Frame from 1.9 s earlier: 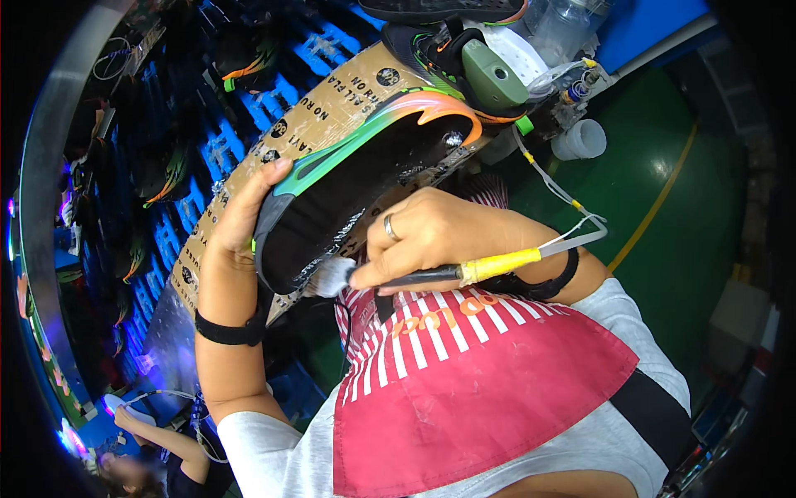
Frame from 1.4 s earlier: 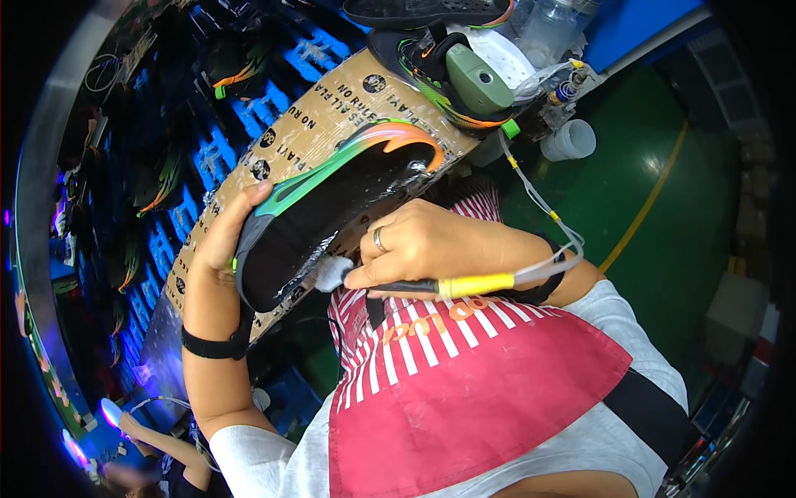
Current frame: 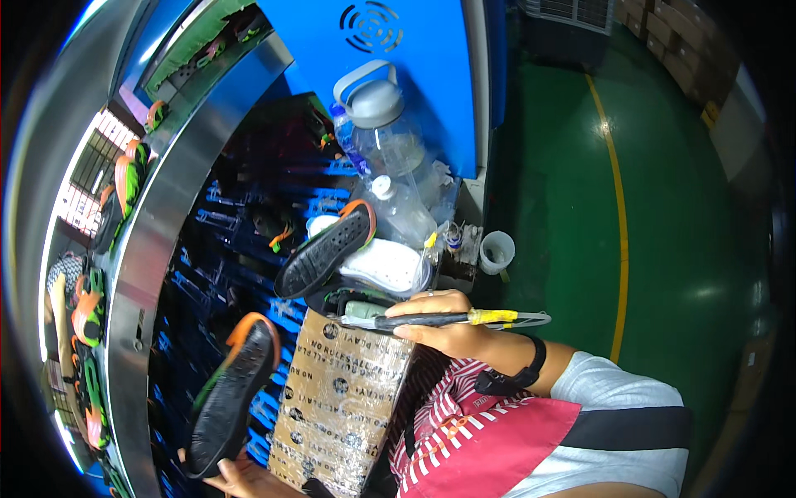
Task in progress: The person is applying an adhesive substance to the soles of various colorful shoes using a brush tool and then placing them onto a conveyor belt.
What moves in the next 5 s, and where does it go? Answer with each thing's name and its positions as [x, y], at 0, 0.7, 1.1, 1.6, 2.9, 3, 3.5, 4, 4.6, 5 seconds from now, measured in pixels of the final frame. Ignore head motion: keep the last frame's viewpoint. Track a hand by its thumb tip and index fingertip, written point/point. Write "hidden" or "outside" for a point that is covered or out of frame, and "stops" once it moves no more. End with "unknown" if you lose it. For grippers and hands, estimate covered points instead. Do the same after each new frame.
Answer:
glue brush with yellow-taped handle: [429, 320] [476, 261] [465, 275] [466, 287] [469, 279] [460, 278] [413, 329] [395, 380] [367, 464] [385, 474]
black sole with orange-green trim: [231, 396] [217, 57] [217, 57] [217, 57] hidden hidden hidden hidden hidden hidden
black sole with orange-green trim: hidden hidden hidden hidden [99, 248] [123, 291] [327, 434] [324, 426] [332, 419] [319, 425]
left hand: [214, 455]/[179, 441] [190, 97]/[163, 89] [115, 207]/[102, 200] [87, 240]/[72, 225] [77, 284]/[87, 244] [125, 371]/[130, 319] [333, 464]/[347, 444] [324, 452]/[347, 418] [337, 446]/[357, 415] [333, 449]/[352, 415]
right hand: [399, 333]/[390, 315] [448, 270]/[438, 256] [434, 286]/[425, 274] [439, 301]/[428, 289] [440, 284]/[430, 272] [433, 283]/[422, 270] [394, 343]/[383, 327] [379, 399]/[362, 388] [340, 463]/[325, 457] [356, 474]/[339, 468]

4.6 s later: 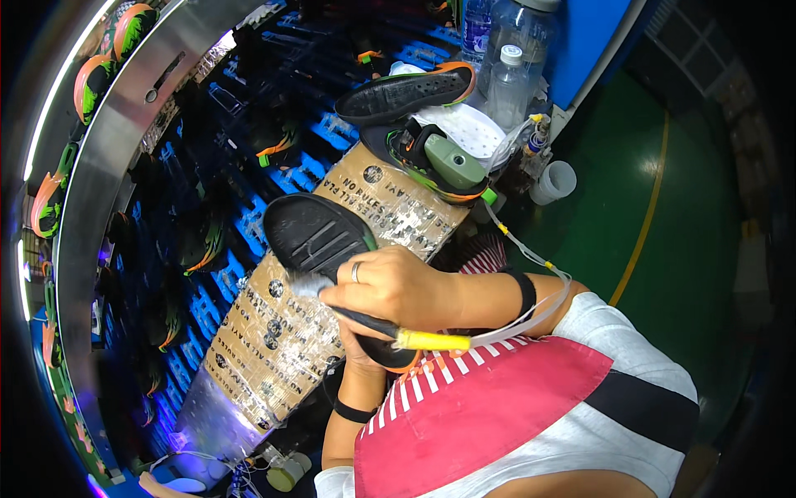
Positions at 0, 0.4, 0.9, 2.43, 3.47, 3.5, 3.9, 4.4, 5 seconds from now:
glue brush with yellow-taped handle: [379, 326] [391, 347] [398, 325] [416, 341] [420, 332] [422, 326] [431, 254] [417, 248] [373, 250]
black sole with orange-green trim: [338, 268] [320, 269] [277, 278] [357, 253] [357, 269] [347, 266] [286, 280] [316, 275] [333, 273]
left hand: [331, 302]/[366, 274] [325, 303]/[360, 271] [296, 313]/[317, 271] [307, 290]/[329, 270] [313, 281]/[334, 277] [308, 279]/[331, 276] [243, 318]/[276, 276] [286, 313]/[316, 269] [317, 301]/[341, 268]
right hand: [345, 316]/[332, 300] [354, 337]/[339, 322] [360, 347]/[344, 330] [389, 356]/[364, 351] [393, 352]/[374, 349] [395, 351]/[376, 347] [404, 282]/[385, 258] [378, 265]/[366, 250] [336, 255]/[330, 232]

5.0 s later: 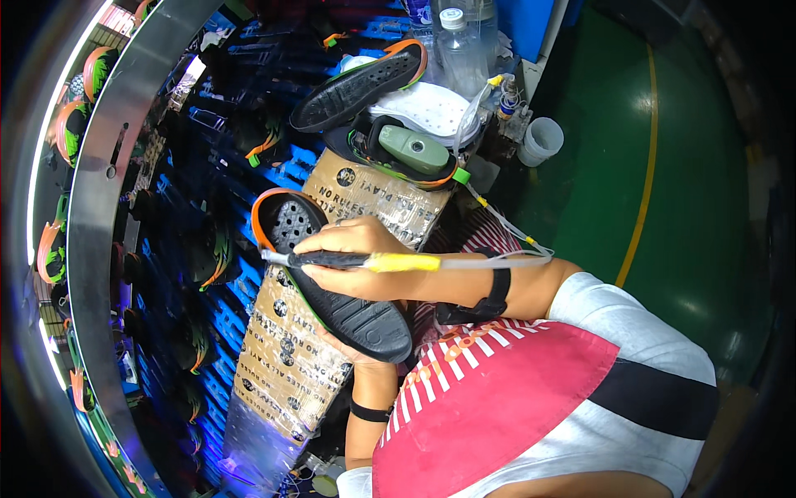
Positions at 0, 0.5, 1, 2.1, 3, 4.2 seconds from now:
glue brush with yellow-taped handle: [346, 260] [351, 281] [345, 313] [383, 332] [418, 344] [388, 268]
black sole with orange-green trim: [330, 280] [323, 278] [304, 280] [221, 326] [328, 280] [341, 305]
left hand: [321, 310]/[335, 274] [353, 300]/[339, 282] [302, 335]/[317, 284] [245, 364]/[257, 292] [270, 303]/[302, 282] [298, 328]/[329, 308]
right hand: [311, 273]/[299, 252] [315, 292]/[310, 278] [312, 324]/[294, 306] [356, 364]/[335, 353] [391, 364]/[371, 365] [361, 301]/[356, 292]

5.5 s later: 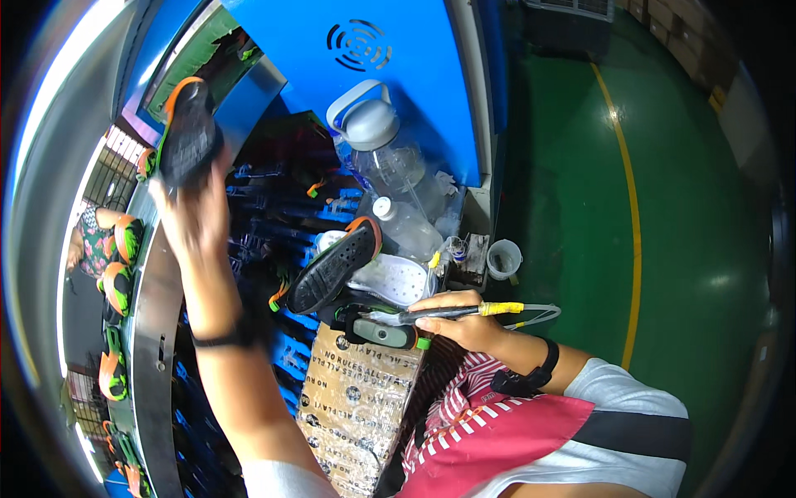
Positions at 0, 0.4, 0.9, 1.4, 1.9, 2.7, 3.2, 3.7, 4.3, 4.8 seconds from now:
glue brush with yellow-taped handle: [448, 311] [463, 298] [440, 309] [445, 320] [424, 346] [413, 390] [380, 465] [401, 466] [402, 467] [411, 464]
black sole with orange-green trim: [189, 137] [209, 84] [209, 84] [209, 84] [209, 84] hidden hidden hidden hidden hidden
black sole with orange-green trim: hidden hidden [128, 237] [113, 235] [270, 412] [356, 424] [356, 419] [336, 427] [296, 450] [301, 425]
left hand: [159, 163]/[180, 131] [189, 158]/[173, 141] [111, 319]/[103, 315] [110, 238]/[114, 235] [273, 495]/outside [348, 443]/[373, 414] [354, 439]/[374, 415] [346, 454]/[369, 428] [312, 471]/[313, 434] [308, 465]/[313, 434]
right hand: [421, 322]/[413, 309] [436, 309]/[428, 301] [417, 322]/[408, 310] [419, 337]/[408, 323] [399, 361]/[388, 347] [394, 407]/[378, 395] [359, 458]/[344, 451] [374, 468]/[357, 465] [392, 489]/[376, 485] [398, 478]/[381, 479]

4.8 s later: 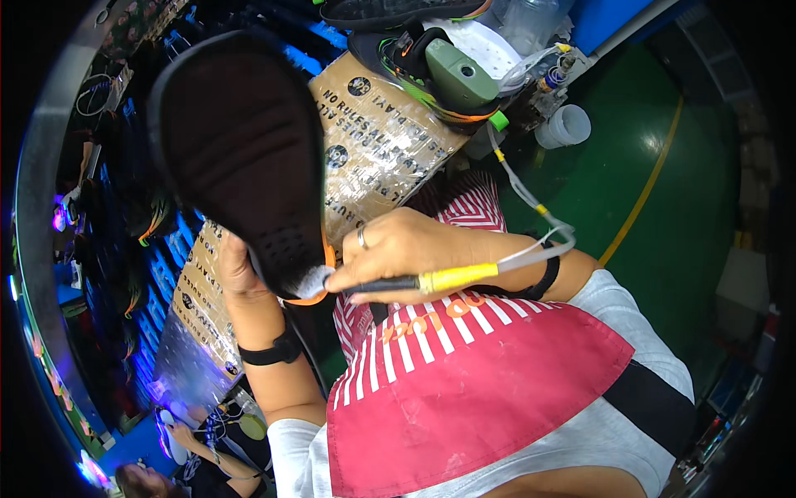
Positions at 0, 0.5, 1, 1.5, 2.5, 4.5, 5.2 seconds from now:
glue brush with yellow-taped handle: [398, 283] [411, 285] [400, 278] [427, 187] [387, 159] [358, 294] [391, 296]
black sole with orange-green trim: [249, 162] [350, 194] [350, 197] [258, 204] [307, 198] [221, 194] [182, 201]
left hand: [230, 233]/[258, 186] [306, 209]/[323, 191] [301, 201]/[325, 195] [216, 232]/[246, 196] [268, 253]/[318, 199] [215, 264]/[256, 187] [179, 292]/[205, 193]
right hand: [366, 300]/[340, 292] [379, 302]/[358, 311] [374, 301]/[349, 296] [392, 217]/[372, 188] [342, 145]/[347, 113] [315, 323]/[292, 308] [358, 332]/[332, 323]

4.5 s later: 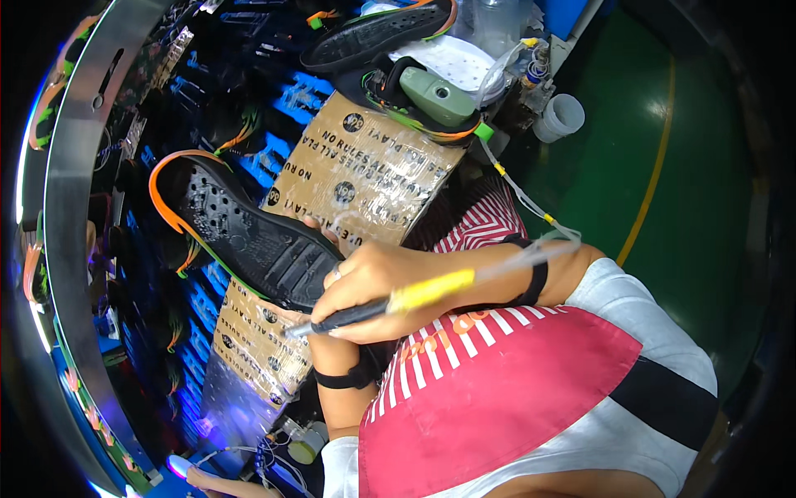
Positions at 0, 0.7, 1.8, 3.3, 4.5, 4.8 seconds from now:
glue brush with yellow-taped handle: [371, 309] [403, 308] [421, 305] [432, 188] [544, 123] [544, 116]
black sole with orange-green trim: [246, 237] [211, 247] [352, 250] [280, 248] hidden hidden
left hand: [248, 298]/[275, 227] [218, 324]/[231, 237] [293, 237]/[319, 235] [264, 294]/[278, 255] unknown
right hand: [336, 337]/[315, 326] [377, 343]/[353, 337] [392, 303]/[375, 309] [395, 207]/[381, 181] [511, 139]/[492, 108] [507, 135]/[484, 106]

